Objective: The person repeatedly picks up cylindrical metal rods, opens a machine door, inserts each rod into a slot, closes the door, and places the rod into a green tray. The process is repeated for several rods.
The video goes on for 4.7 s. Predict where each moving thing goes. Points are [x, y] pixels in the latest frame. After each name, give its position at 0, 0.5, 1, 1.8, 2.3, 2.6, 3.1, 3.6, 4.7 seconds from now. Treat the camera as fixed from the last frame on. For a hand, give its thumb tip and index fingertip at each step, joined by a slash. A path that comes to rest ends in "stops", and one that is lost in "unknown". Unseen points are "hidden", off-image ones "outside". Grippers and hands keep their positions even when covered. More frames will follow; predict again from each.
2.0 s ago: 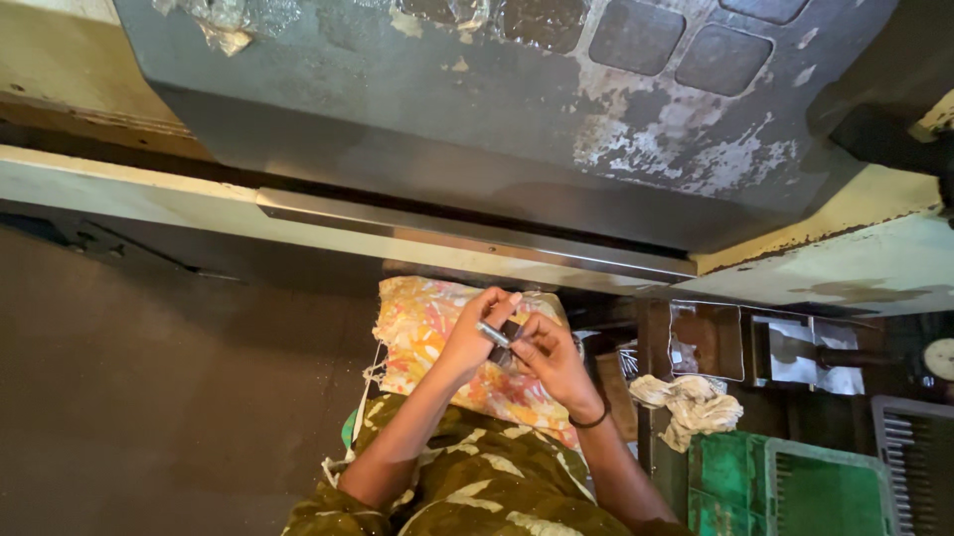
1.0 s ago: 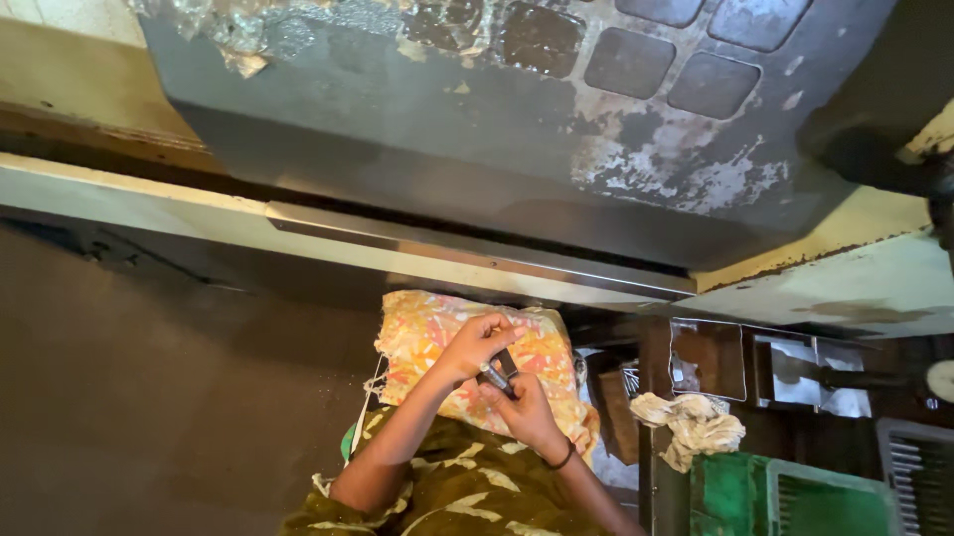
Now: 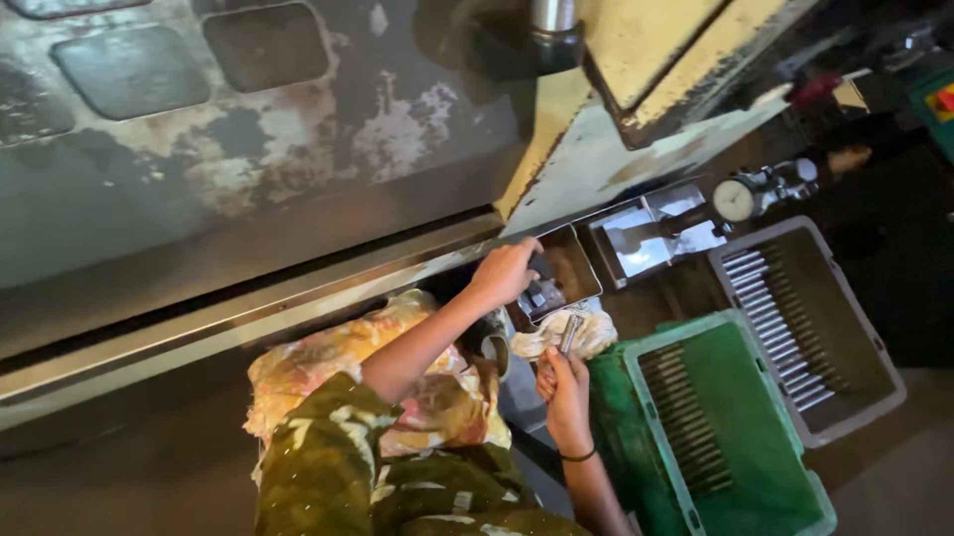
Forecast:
small dark metal gauge: [540, 266] [555, 290] hidden hidden hidden hidden hidden hidden hidden
cylindrical metal rod: [565, 345] [576, 348] [543, 339] [536, 369] [382, 326] [381, 309] [299, 385] [338, 399] [446, 374]
left hand: [535, 278]/[536, 251] [546, 280]/[547, 281] [468, 296]/[465, 302] [289, 361]/[297, 366] [303, 363]/[310, 366] [300, 372]/[307, 377] [246, 390]/[257, 370] [273, 467]/[253, 434] [389, 375]/[388, 338]
right hand: [552, 351]/[544, 362] [564, 356]/[555, 362] [547, 341]/[532, 339] [491, 348]/[485, 325] [392, 332]/[378, 349] [383, 315]/[371, 335] [309, 395]/[297, 386] [328, 405]/[308, 383] [446, 382]/[437, 366]

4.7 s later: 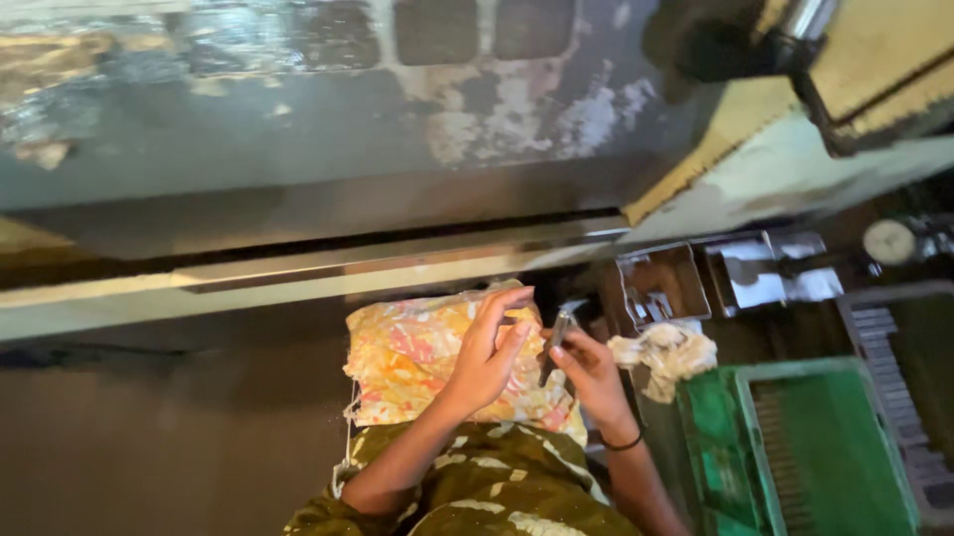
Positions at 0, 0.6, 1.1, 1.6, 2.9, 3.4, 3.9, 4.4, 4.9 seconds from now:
cylindrical metal rod: [555, 345] [472, 342] [469, 342] [465, 349] [463, 358] stops
left hand: [525, 325]/[527, 293] [426, 321]/[394, 282] [439, 326]/[425, 297] [434, 329]/[437, 301] [451, 332]/[448, 325] [444, 331]/[443, 326] [432, 329]/[431, 320] [435, 328]/[433, 315] [402, 313]/[422, 300]
right hand: [555, 352]/[545, 337] [485, 329]/[466, 324] [476, 338]/[462, 321] [471, 347]/[453, 330] [470, 357]/[454, 341] [466, 359]/[449, 345] stops

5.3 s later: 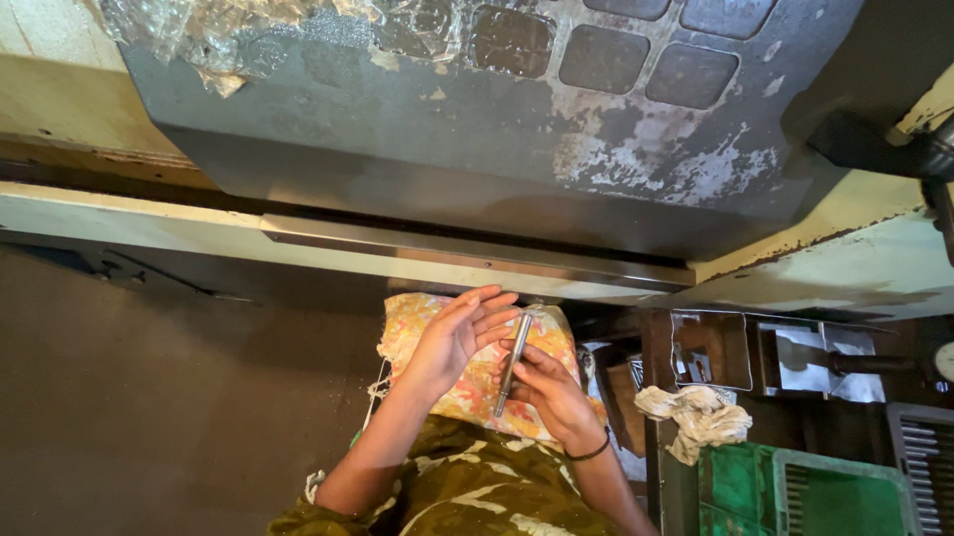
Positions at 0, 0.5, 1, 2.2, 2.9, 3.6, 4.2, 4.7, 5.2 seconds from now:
cylindrical metal rod: [513, 365] [514, 365] [514, 367] [518, 354] [519, 365] [747, 443] outside outside [736, 501]
left hand: [471, 298]/[497, 289] [471, 298]/[498, 294] [486, 310]/[492, 303] [513, 331]/[513, 303] [523, 345]/[523, 312] [677, 416]/[688, 405] [690, 443]/[697, 449] [683, 440]/[692, 445] [679, 451]/[688, 456]
right hand: [519, 364]/[503, 345] [521, 365]/[505, 347] [519, 366]/[505, 348] [522, 356]/[519, 344] [526, 363]/[513, 351] [763, 452]/[752, 432] outside outside [745, 493]/[744, 494]

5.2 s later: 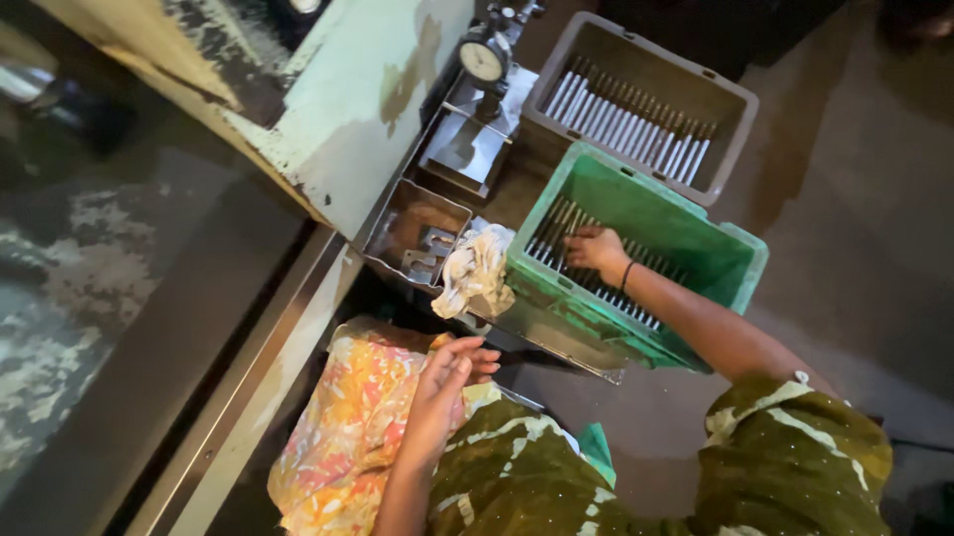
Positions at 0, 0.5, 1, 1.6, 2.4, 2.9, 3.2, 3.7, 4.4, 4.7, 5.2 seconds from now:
cylindrical metal rod: hidden hidden hidden [581, 116] [567, 121] [550, 205] [316, 423] [290, 485] [332, 433] stops
left hand: [466, 359]/[479, 342] [456, 365]/[471, 347] [448, 373]/[462, 355] [460, 353]/[473, 339] [441, 358]/[456, 343] [361, 404]/[370, 378] [326, 477]/[294, 460] [299, 534]/[285, 525] [300, 507]/[289, 492] [294, 511]/[283, 499] [298, 502]/[286, 487]
right hand: [568, 238]/[572, 232] [599, 210]/[594, 200] [590, 117]/[572, 101] [586, 124]/[573, 105] [572, 115]/[568, 107] [528, 223]/[541, 199] [325, 406]/[313, 379] [286, 466]/[274, 458] [350, 377]/[340, 404] [347, 393]/[334, 413] [348, 392]/[335, 411]

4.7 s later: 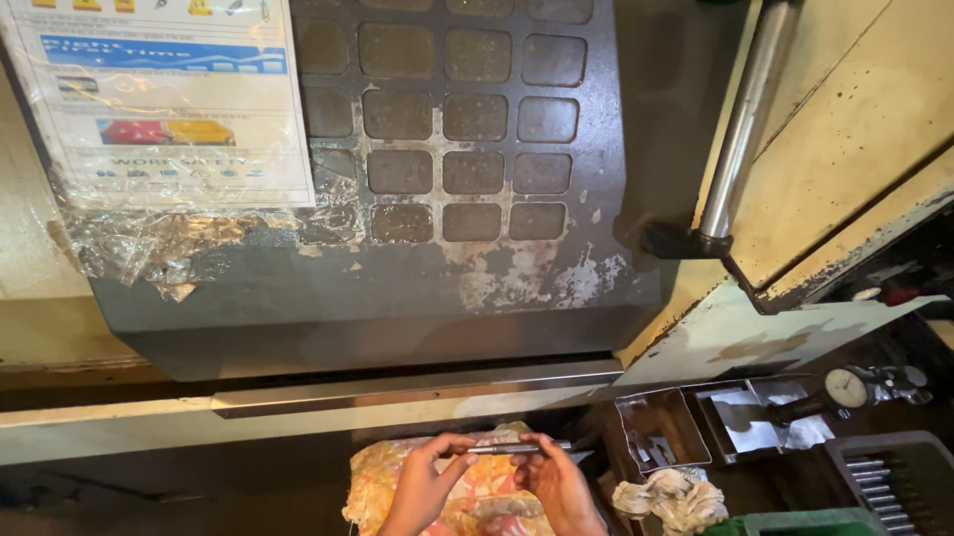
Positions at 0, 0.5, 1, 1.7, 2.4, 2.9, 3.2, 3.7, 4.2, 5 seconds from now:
cylindrical metal rod: [519, 448] [519, 448] [515, 444] [520, 441] [521, 436] [525, 434] [526, 434] [526, 437] [531, 436] [583, 433]
left hand: [474, 458]/[472, 445] [475, 457]/[474, 441] [468, 448]/[467, 434] [472, 447]/[472, 433] [472, 444]/[473, 430] [476, 442]/[476, 428] [477, 444]/[478, 431] [477, 447]/[478, 436] [483, 448]/[486, 430] [542, 435]/[542, 413]
right hand: [550, 439]/[524, 440] [550, 439]/[526, 439] [544, 435]/[522, 434] [537, 441]/[525, 434] [532, 442]/[525, 428] [534, 442]/[525, 425] [536, 440]/[528, 428] [542, 436]/[527, 429] [553, 430]/[533, 431] [608, 426]/[579, 424]

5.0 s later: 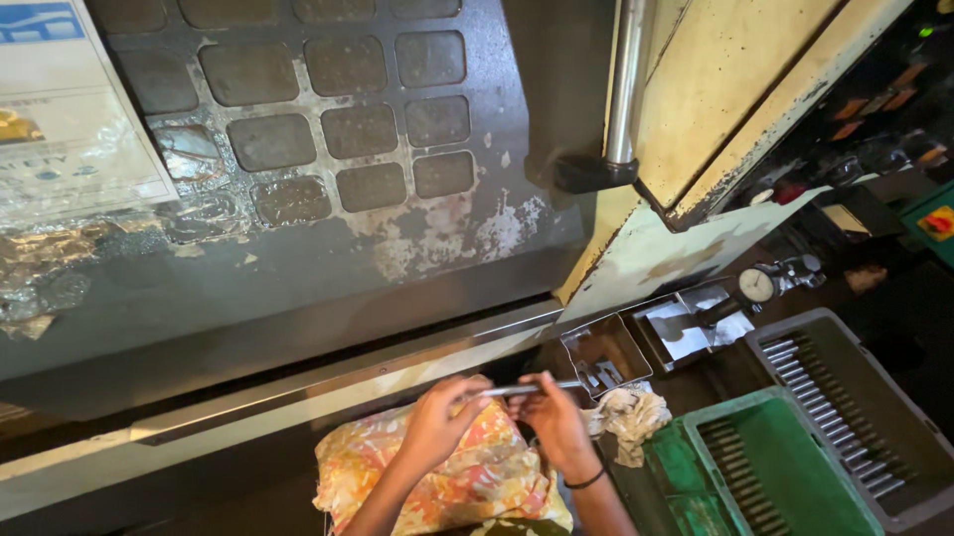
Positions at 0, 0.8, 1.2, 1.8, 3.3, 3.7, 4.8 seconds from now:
cylindrical metal rod: [528, 389] [634, 368] [581, 332] [371, 287] [285, 200] [274, 189] [292, 217]
gray sliding machine door with window grid: [291, 205] [307, 219] [191, 249] outside outside outside outside
left hand: [487, 400]/[484, 380] [648, 144]/[632, 144] [513, 172]/[495, 166] [65, 241]/outside [16, 255]/outside [16, 256]/outside outside
right hand: [551, 377]/[524, 380] [662, 365]/[631, 353] [611, 330]/[577, 321] [388, 276]/[366, 281] [293, 161]/[271, 172] [269, 157]/[249, 173] [267, 197]/[261, 180]

